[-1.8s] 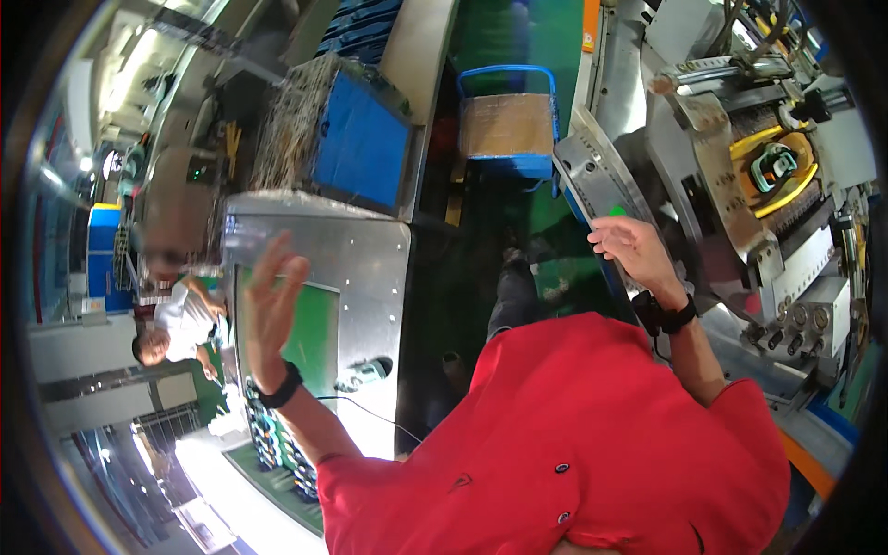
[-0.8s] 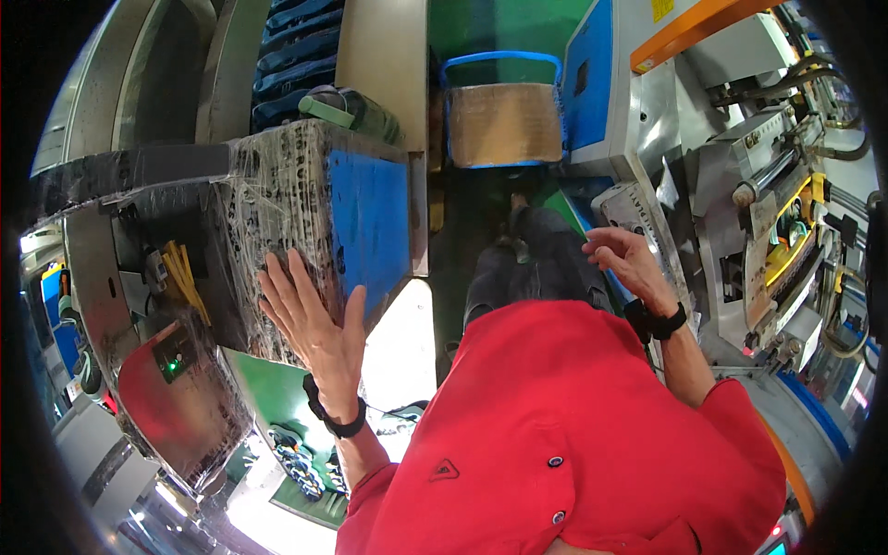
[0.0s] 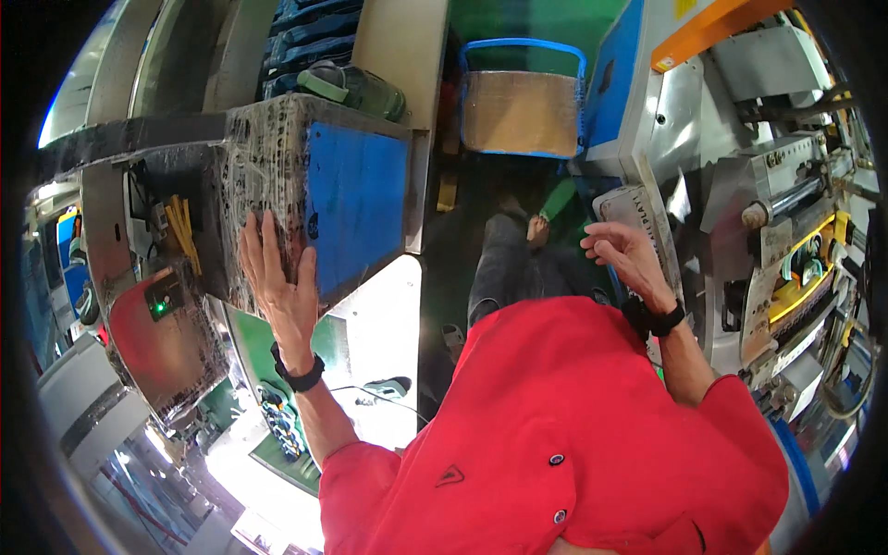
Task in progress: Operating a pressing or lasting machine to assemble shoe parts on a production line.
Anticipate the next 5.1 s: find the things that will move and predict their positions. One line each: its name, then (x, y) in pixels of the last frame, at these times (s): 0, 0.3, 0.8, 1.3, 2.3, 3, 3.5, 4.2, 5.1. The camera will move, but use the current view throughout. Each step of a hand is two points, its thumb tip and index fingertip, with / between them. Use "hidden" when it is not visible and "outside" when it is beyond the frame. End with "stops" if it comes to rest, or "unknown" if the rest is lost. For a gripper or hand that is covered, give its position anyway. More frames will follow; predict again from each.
black and teal sneaker: hidden hidden (93, 400) (90, 351) (194, 289) (198, 315) (225, 292) (223, 284) (223, 284)
black and teal sneaker: hidden hidden (74, 270) (74, 270) (97, 308) (153, 201) (225, 174) (216, 180) (216, 180)
black and teal sneaker: hidden hidden (47, 252) (47, 252) (47, 252) (47, 252) (47, 252) (47, 252) (49, 226)
left hand: (307, 251)/(272, 214) (290, 261)/(247, 226) (247, 411)/(184, 378) (100, 334)/(78, 326) (106, 323)/(96, 320) (163, 269)/(110, 232) (225, 305)/(199, 271) (250, 282)/(199, 256) (254, 298)/(211, 261)
right hand: (597, 248)/(588, 235) (557, 213)/(549, 201) (106, 242)/(90, 238) (109, 306)/(92, 323) (266, 296)/(248, 235) (181, 212)/(163, 161) (269, 180)/(245, 130) (73, 295)/(61, 268) unknown

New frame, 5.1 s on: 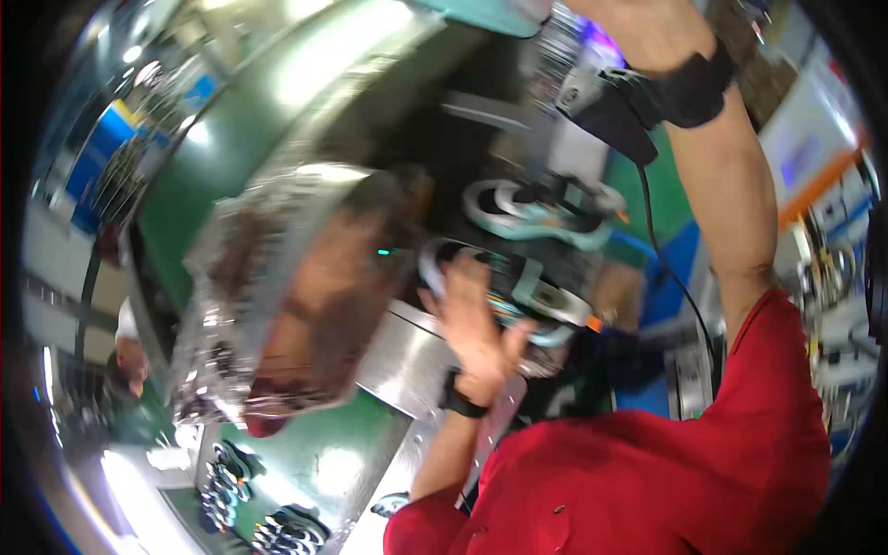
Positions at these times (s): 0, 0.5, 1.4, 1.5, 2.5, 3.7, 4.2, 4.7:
black and teal sneaker: (784, 383) (784, 383) (784, 383) (784, 383) (784, 383) (741, 366) (658, 390) (444, 430)
black and teal sneaker: (486, 14) (766, 318) (753, 406) (752, 408) (798, 462) (798, 385) (815, 386) (815, 386)
left hand: (541, 319)/(484, 262) (476, 310)/(421, 256) (459, 292)/(402, 247) (457, 295)/(402, 250) (774, 450)/(776, 432) (730, 388)/(722, 372) (647, 416)/(637, 404) (451, 440)/(448, 439)
right hand: outside (782, 343)/(776, 322) (752, 422)/(747, 407) (743, 429)/(745, 413) (767, 468)/(770, 465) (784, 384)/(790, 391) (695, 396)/(697, 391) (690, 307)/(695, 293)

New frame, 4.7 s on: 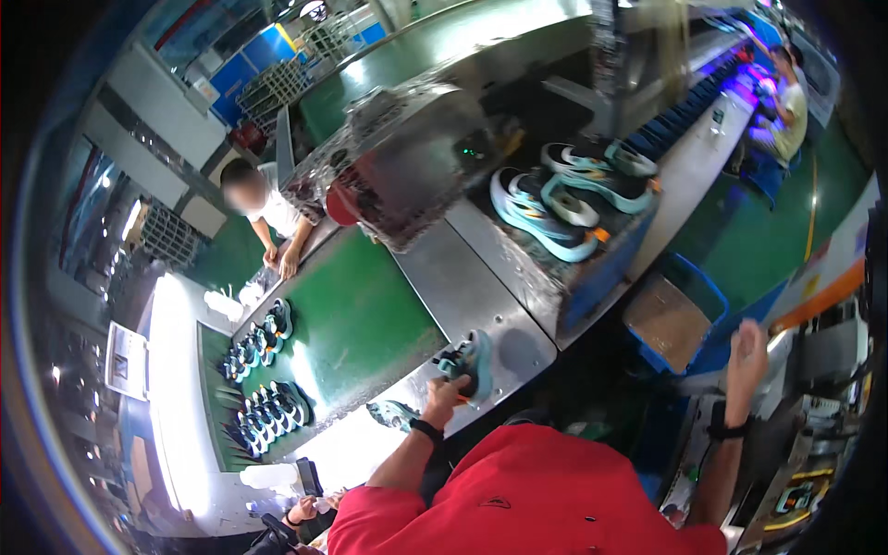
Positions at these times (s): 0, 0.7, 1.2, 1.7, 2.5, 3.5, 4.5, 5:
black and teal sneaker: (466, 365) (400, 327) hidden hidden hidden hidden (383, 441) (383, 441)
black and teal sneaker: (547, 214) (547, 214) (547, 214) (547, 214) (547, 214) (547, 214) (547, 214) (622, 372)
black and teal sneaker: (599, 173) (587, 163) (731, 308) outside hidden hidden hidden hidden
black and teal sneaker: hidden hidden hidden hidden hidden outside (513, 511) (381, 370)
left hand: (467, 377)/(466, 376) (443, 351)/(428, 340) (616, 371)/(633, 354) outside unknown
right hand: (734, 341)/(743, 328) (602, 183)/(602, 147) (703, 338)/(746, 321) outside unknown

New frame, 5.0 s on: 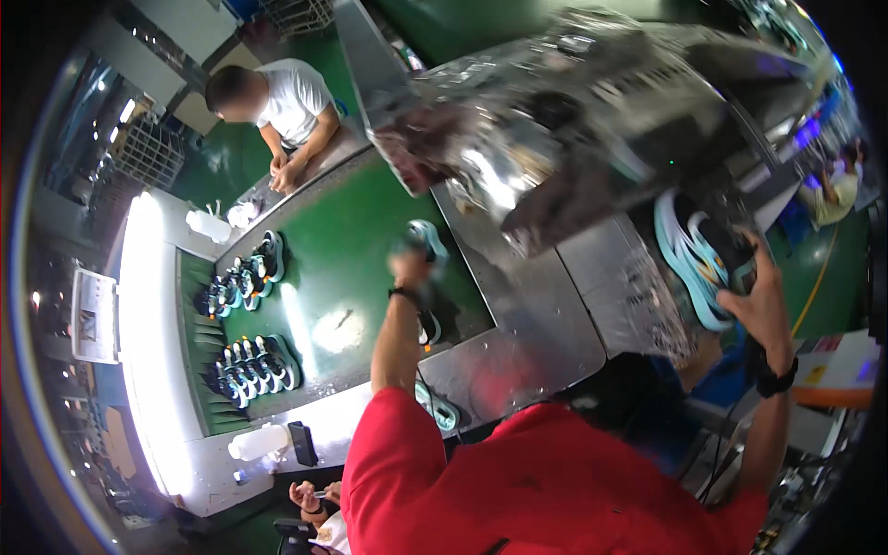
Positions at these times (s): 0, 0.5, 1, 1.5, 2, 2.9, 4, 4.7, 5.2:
black and teal sneaker: (705, 258) (695, 230) (749, 406) outside outside outside (744, 545) hidden hidden
black and teal sneaker: hidden hidden hidden hidden outside (739, 547) (778, 475) (544, 398) (415, 294)
left hand: (421, 251)/(411, 250) (533, 334)/(544, 327) (668, 424)/(676, 408) outside outside (730, 539)/(732, 533) (736, 460)/(745, 443) (504, 419)/(501, 407) (429, 292)/(427, 295)
right hand: (733, 293)/(741, 235) (703, 272)/(724, 225) (726, 445)/(760, 431) outside outside outside (705, 493)/(710, 488) unknown

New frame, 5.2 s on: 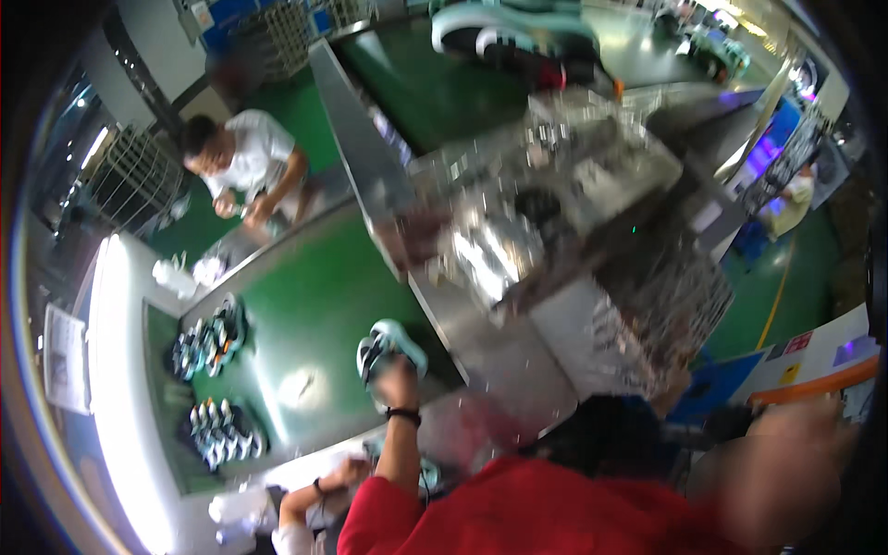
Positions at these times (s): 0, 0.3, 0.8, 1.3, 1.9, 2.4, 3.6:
black and teal sneaker: (393, 355) (343, 273) (364, 175) hidden hidden hidden hidden
black and teal sneaker: (520, 42) (520, 42) (668, 18) (741, 450) outside hidden (747, 537)
black and teal sneaker: hidden hidden hidden hidden outside (735, 545) (682, 488)
left hand: (402, 350)/(400, 353) (354, 284)/(340, 284) (537, 362)/(541, 349) (692, 459)/(705, 442) outside (721, 546)/(727, 532) (664, 502)/(659, 494)
right hand: (785, 437)/(802, 392) (569, 47)/outside outside (777, 453)/(781, 430) outside unknown

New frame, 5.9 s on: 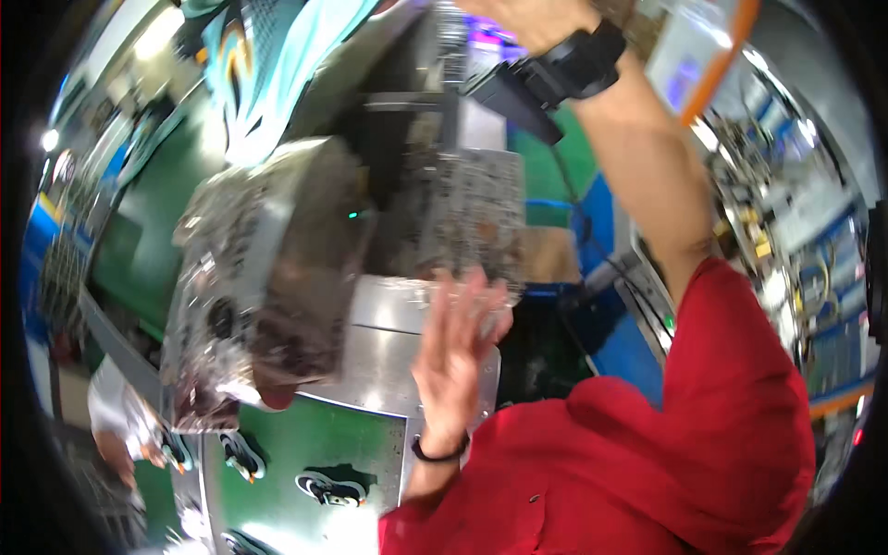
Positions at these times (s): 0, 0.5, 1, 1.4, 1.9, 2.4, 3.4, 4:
black and teal sneaker: hidden hidden (789, 336) (757, 303) (750, 292) (754, 263) (511, 417) (334, 462)
black and teal sneaker: (271, 62) (796, 276) (803, 385) (795, 385) (791, 319) (748, 292) (762, 301) hidden
left hand: (445, 357)/(445, 291) (731, 251)/(730, 241) (777, 346)/(764, 335) (756, 321)/(747, 308) (747, 293)/(743, 291) (724, 275)/(714, 265) (498, 425)/(493, 423) (342, 460)/(343, 469)
right hand: outside (757, 339)/(783, 289) (788, 400)/(792, 399) (790, 400)/(792, 404) (791, 322)/(793, 330) (744, 294)/(751, 297) (654, 304)/(652, 295) (544, 337)/(537, 333)

